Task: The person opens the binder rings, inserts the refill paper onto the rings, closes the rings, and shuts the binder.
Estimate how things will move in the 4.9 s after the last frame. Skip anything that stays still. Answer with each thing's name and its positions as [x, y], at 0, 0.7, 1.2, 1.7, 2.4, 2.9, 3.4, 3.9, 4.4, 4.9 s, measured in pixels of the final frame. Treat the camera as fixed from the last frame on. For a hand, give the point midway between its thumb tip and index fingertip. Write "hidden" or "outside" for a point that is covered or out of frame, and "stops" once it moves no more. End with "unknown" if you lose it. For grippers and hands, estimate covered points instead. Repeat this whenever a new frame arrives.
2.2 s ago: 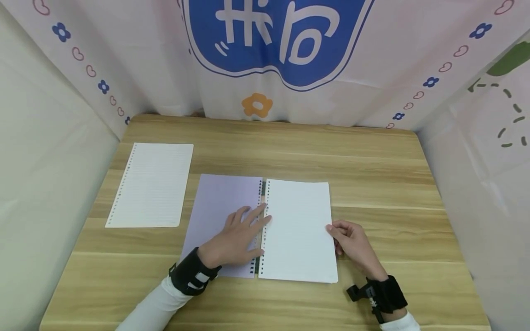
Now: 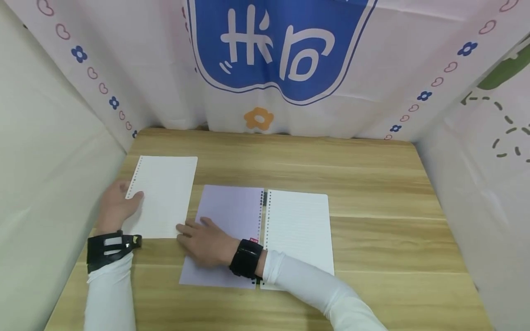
white punched refill sheet: [159, 196] [158, 201] [156, 200] [158, 193] [166, 180] [182, 186] [215, 193] [254, 206] [287, 219] [310, 231]
left hand: [125, 187] [117, 194] [106, 189] [112, 181] [123, 167] [141, 174] [178, 185] [214, 201] [245, 214] [257, 216]
right hand: [175, 246] [176, 252] [179, 235] [184, 213] [189, 198] [203, 193] [237, 192] [276, 207] [308, 225] [327, 238]

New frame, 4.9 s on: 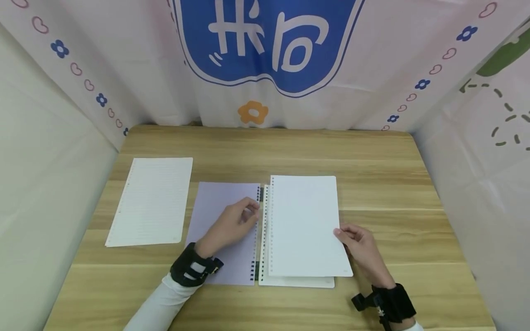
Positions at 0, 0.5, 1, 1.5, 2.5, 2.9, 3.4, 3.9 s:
white punched refill sheet: [307, 225] [299, 231] [297, 234] [295, 234] [293, 240] stops
left hand: [253, 212] [264, 212] [264, 217] [261, 241] [260, 241] [219, 199] [170, 180] [122, 190]
right hand: [325, 232] [319, 237] [318, 238] [317, 240] [308, 223] [251, 214] [187, 230] [174, 254]

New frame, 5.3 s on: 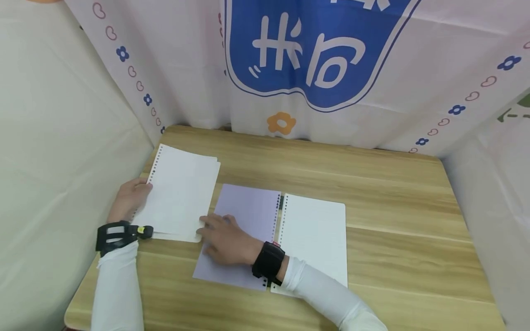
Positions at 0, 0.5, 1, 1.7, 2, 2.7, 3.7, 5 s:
white punched refill sheet: [178, 191] [188, 187] [219, 193] [270, 207] [289, 220] [317, 242] [315, 245] [313, 247]
left hand: [140, 182] [155, 176] [191, 180] [235, 196] [251, 210] [272, 225] [281, 219] [277, 249]
right hand: [195, 239] [214, 198] [237, 192] [291, 207] [309, 222] [336, 246] [333, 249] [336, 251]

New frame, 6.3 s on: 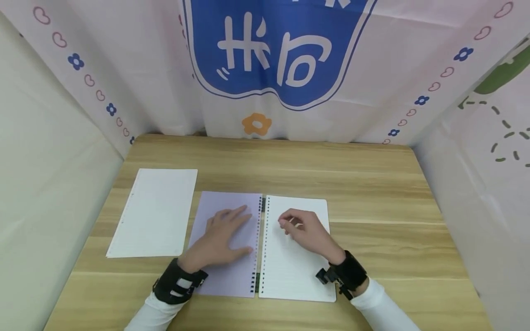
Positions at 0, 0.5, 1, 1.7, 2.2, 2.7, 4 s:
white punched refill sheet: [155, 211] [155, 211] [155, 211] [157, 212] [154, 213] [161, 205] [257, 208]
left hand: [245, 231] [194, 202] [139, 207] [119, 209] [107, 208] [120, 200] [219, 210]
right hand: [272, 222] [227, 229] [184, 256] [177, 263] [178, 257] [190, 216] [281, 210]

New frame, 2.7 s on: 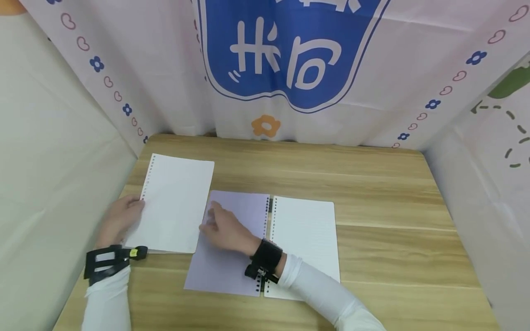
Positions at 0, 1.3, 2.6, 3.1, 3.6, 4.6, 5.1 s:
white punched refill sheet: [171, 202] [264, 208] [309, 242] [306, 245] [305, 246] stops
left hand: [133, 197] [227, 209] [265, 225] [271, 224] [271, 223] [270, 249] unknown
right hand: [199, 214] [288, 210] [330, 245] [328, 248] [327, 248] [326, 249] [331, 248]

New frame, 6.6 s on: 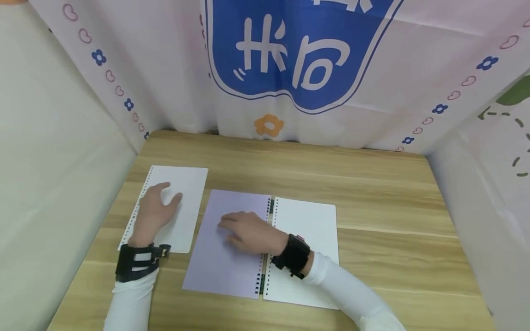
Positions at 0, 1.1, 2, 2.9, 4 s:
white punched refill sheet: [166, 209] [165, 206] [195, 201] [270, 223] [309, 247]
left hand: [168, 190] [121, 198] [163, 191] [231, 216] [267, 221]
right hand: [215, 234] [183, 257] [217, 200] [293, 220] [328, 249]

